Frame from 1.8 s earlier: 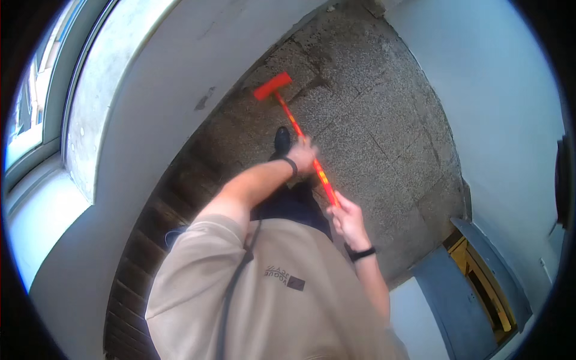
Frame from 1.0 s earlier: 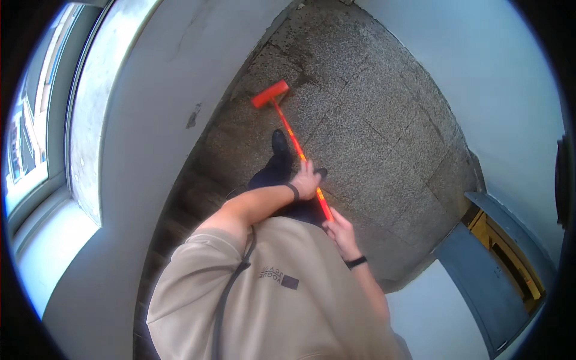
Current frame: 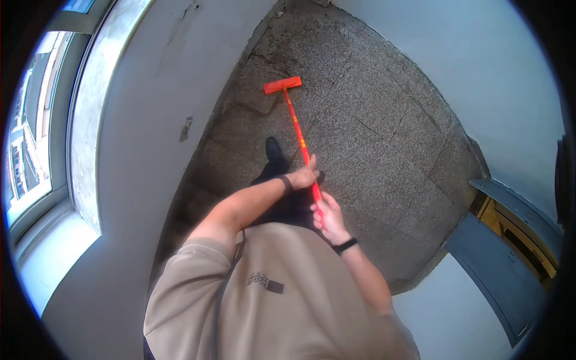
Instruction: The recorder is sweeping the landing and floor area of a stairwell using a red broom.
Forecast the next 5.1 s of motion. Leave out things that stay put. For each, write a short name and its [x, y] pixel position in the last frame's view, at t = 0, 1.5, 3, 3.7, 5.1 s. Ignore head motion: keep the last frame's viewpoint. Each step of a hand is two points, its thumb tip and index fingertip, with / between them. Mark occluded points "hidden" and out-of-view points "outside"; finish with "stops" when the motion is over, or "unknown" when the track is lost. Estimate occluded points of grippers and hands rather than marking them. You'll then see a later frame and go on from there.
red long-handled broom: [298, 129] [301, 34] [306, 46] [279, 88] [276, 88]
left hand: [318, 173]/[310, 157] [285, 85]/[289, 81] [282, 89]/[279, 74] [254, 168]/[248, 149] [277, 149]/[270, 139]
right hand: [321, 200]/[321, 191] [285, 74]/[302, 62] [294, 74]/[305, 68] [262, 134]/[280, 119] [279, 110]/[290, 93]

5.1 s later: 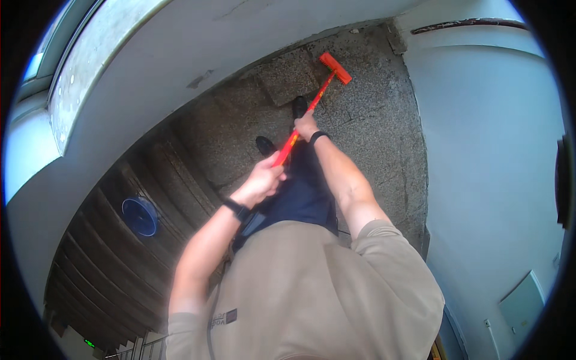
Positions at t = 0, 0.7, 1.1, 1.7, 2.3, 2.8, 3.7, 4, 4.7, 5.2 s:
red long-handled broom: [312, 105] [271, 136] [311, 91] [267, 137] [312, 132] [345, 148] [270, 108] [264, 103] [325, 61] [320, 56]
left hand: [282, 169]/[279, 152] [238, 218]/[235, 200] [287, 147]/[286, 133] [240, 220]/[238, 202] [301, 179]/[308, 175] [363, 183]/[367, 166] [327, 127]/[317, 119] [318, 113]/[314, 106] [373, 53]/[364, 53] [367, 61]/[358, 59]
right hand: [297, 121]/[317, 111] [253, 162]/[273, 147] [296, 111]/[315, 101] [248, 171]/[270, 156] [306, 158]/[309, 139] [397, 214]/[391, 198] [346, 130]/[334, 118] [339, 115]/[320, 104] [399, 45]/[382, 42] [398, 50]/[379, 44]

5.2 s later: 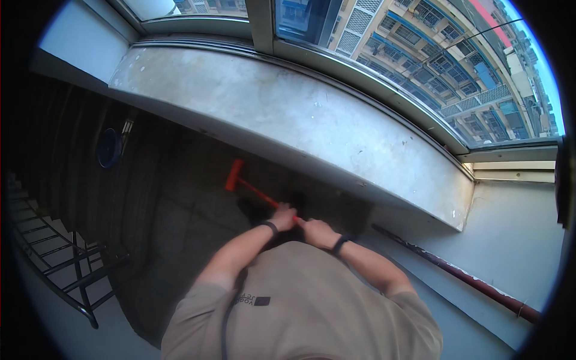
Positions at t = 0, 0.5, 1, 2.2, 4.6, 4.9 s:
red long-handled broom: [262, 194] [257, 199] [258, 198] [236, 194] [214, 187] [195, 178]
left hand: [295, 222]/[292, 215] [288, 217]/[283, 209] [288, 222]/[282, 211] [259, 204]/[259, 201] [260, 199]/[264, 199] [230, 182]/[232, 183]
right hand: [306, 233]/[299, 219] [299, 227]/[293, 217] [298, 234]/[294, 222] [278, 222]/[273, 213] [264, 220]/[253, 202] [232, 199]/[219, 185]

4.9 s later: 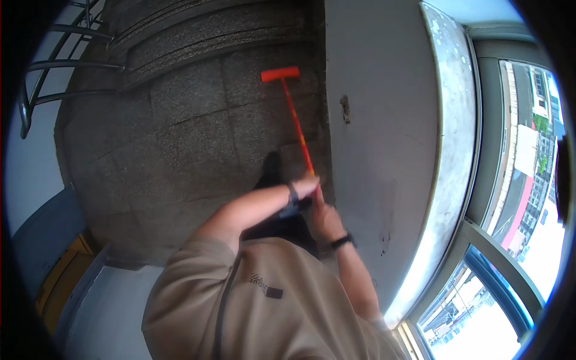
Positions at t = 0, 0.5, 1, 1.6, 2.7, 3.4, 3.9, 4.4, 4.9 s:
red long-handled broom: [301, 135] [288, 131] [296, 171] [299, 171] [303, 152] [290, 122] [287, 168] [280, 168] [305, 200]
left hand: [319, 178]/[317, 179] [306, 167]/[298, 156] [318, 218]/[315, 214] [312, 202]/[306, 194] [323, 190]/[325, 195] [291, 163]/[289, 154] [315, 230]/[317, 216] [301, 212]/[300, 203] [324, 241]/[324, 234]
right hand: [318, 210]/[323, 188] [309, 200]/[309, 177] [323, 254]/[325, 235] [317, 237]/[320, 220] [326, 221]/[328, 202] [315, 184]/[316, 162] [320, 243]/[321, 224] [310, 230]/[309, 216] [338, 258]/[336, 246]

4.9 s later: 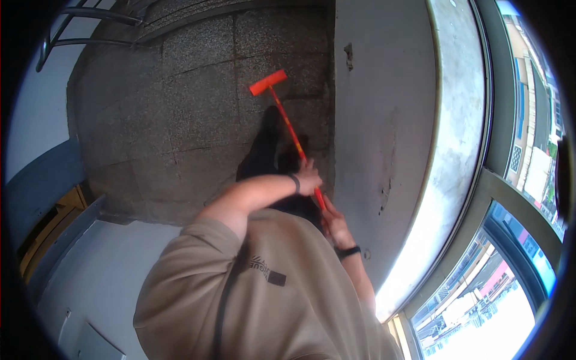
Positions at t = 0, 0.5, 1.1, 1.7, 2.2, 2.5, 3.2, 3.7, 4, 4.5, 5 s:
red long-handled broom: [295, 139] [282, 124] [282, 146] [232, 89] [255, 103] [221, 66] [248, 78] [213, 48] [248, 27] [228, 9] [230, 3]
left hand: [313, 194]/[315, 186] [297, 166]/[300, 163] [311, 198]/[314, 194] [261, 130]/[263, 127] [289, 159]/[294, 157] [254, 101]/[257, 98] [287, 118]/[292, 113] [254, 63]/[257, 62] [305, 47]/[302, 47] [278, 24]/[278, 24] [286, 8]/[285, 7]
right hand: [325, 211]/[326, 198] [310, 188]/[310, 174] [326, 217]/[326, 199] [266, 138]/[270, 127] [298, 171]/[303, 161] [249, 106]/[254, 97] [294, 129]/[296, 118] [257, 59]/[260, 55] [305, 20]/[303, 23] outside/[275, 3] outside

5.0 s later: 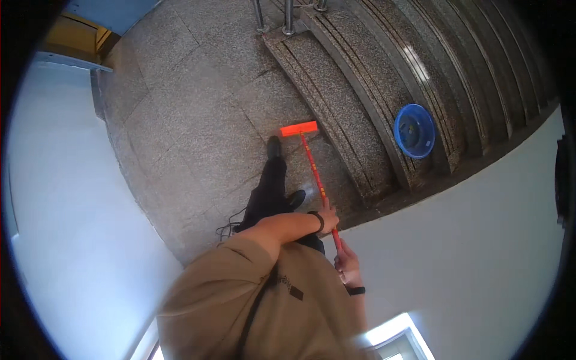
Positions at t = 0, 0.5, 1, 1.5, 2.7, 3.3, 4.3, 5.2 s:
red long-handled broom: [318, 179] [290, 110] [286, 93] [258, 48] [317, 138] [302, 145] [285, 167] [300, 175]
left hand: [328, 228]/[330, 223] [305, 152]/[306, 150] [313, 134]/[315, 126] [222, 160]/[222, 162] [267, 193]/[271, 196] [279, 211]/[280, 211] [273, 229]/[275, 228] [266, 231]/[268, 231]
right hand: [340, 249]/[340, 239] [315, 163]/[316, 155] [320, 139]/[321, 132] [289, 75]/[288, 67] [373, 183]/[369, 168] [365, 172]/[356, 159] [358, 177]/[346, 165] [384, 181]/[372, 170]

